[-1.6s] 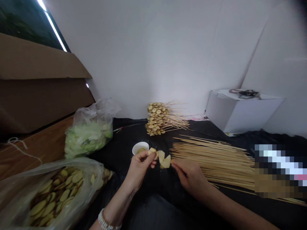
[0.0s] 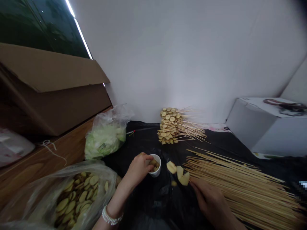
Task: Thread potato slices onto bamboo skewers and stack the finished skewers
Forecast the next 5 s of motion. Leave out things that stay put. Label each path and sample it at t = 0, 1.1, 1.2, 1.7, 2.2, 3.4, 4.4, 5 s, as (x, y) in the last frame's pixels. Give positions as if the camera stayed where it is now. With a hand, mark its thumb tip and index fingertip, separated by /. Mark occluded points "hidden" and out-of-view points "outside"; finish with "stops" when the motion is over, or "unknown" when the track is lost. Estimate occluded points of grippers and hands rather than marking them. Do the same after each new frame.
small potato piece: hidden hidden hidden (155, 163) (160, 160) (165, 158) stops
left hand: (151, 165)/(156, 161) (156, 175)/(157, 175) (156, 173)/(155, 175) (152, 163)/(155, 163) (160, 159)/(157, 158) (166, 161)/(164, 156) (165, 160)/(165, 158) (166, 162)/(165, 159)

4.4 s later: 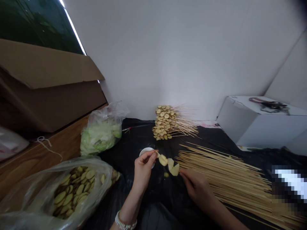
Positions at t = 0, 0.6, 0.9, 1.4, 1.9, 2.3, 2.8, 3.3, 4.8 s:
bamboo skewer with potato slices: (174, 168) (173, 170) (173, 170) (173, 169) (184, 154) (187, 146) (167, 110) (170, 111) hidden
oval potato slice: (163, 160) (163, 161) (163, 161) (163, 161) (176, 145) (179, 140) hidden hidden hidden
small potato piece: (157, 153) (158, 154) (158, 154) (158, 154) (174, 140) (175, 135) hidden hidden hidden
left hand: (158, 154)/(158, 152) (159, 156)/(158, 153) (160, 156)/(159, 153) (160, 156)/(161, 156) (178, 172)/(184, 183) (178, 172)/(184, 182) unknown
right hand: (183, 175)/(175, 172) (181, 176)/(174, 176) (181, 177)/(174, 175) (182, 176)/(175, 174) (190, 162)/(186, 163) (192, 151)/(190, 155) (171, 111)/(169, 111) (172, 111)/(171, 111) (196, 162)/(192, 162)

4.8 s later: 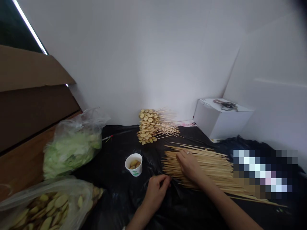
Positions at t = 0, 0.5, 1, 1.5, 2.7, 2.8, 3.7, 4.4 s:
round potato slice: hidden hidden hidden (130, 153) (155, 168) stops
left hand: (170, 177)/(174, 185) (126, 157)/(128, 156) (132, 167)/(136, 163) (130, 156)/(130, 156) (157, 166)/(156, 162) (156, 166)/(155, 161) (158, 167)/(157, 165) (160, 169)/(159, 165)
right hand: (181, 160)/(178, 160) (177, 166)/(169, 163) (177, 167)/(169, 164) (176, 165)/(170, 162) (174, 170)/(166, 166) (174, 170)/(166, 166) (174, 173)/(166, 169) (174, 175)/(166, 173)

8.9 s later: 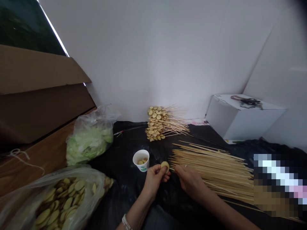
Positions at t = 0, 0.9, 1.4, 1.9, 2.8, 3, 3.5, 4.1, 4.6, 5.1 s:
left hand: (169, 166)/(168, 170) (162, 161)/(164, 164) (163, 162)/(165, 166) (164, 162)/(166, 167) (168, 166)/(169, 171) (171, 167)/(172, 173) (167, 165)/(167, 170) (172, 169)/(171, 174) (139, 155)/(142, 155) (139, 168)/(147, 159)

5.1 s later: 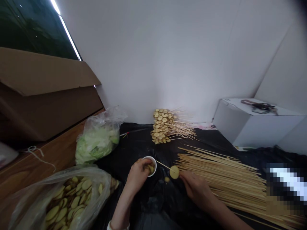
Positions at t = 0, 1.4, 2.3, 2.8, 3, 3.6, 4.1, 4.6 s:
bamboo skewer: (178, 174) (184, 167) (182, 173) (186, 171) stops
round potato slice: (174, 172) (180, 164) (178, 171) (182, 169) stops
round potato slice: (151, 168) (161, 162) stops
left hand: (145, 170)/(153, 162) (162, 163)/(160, 160) (159, 163)/(159, 161) stops
right hand: (184, 178)/(179, 181) (188, 170)/(183, 173) (186, 174)/(184, 180) (189, 173)/(189, 179) stops

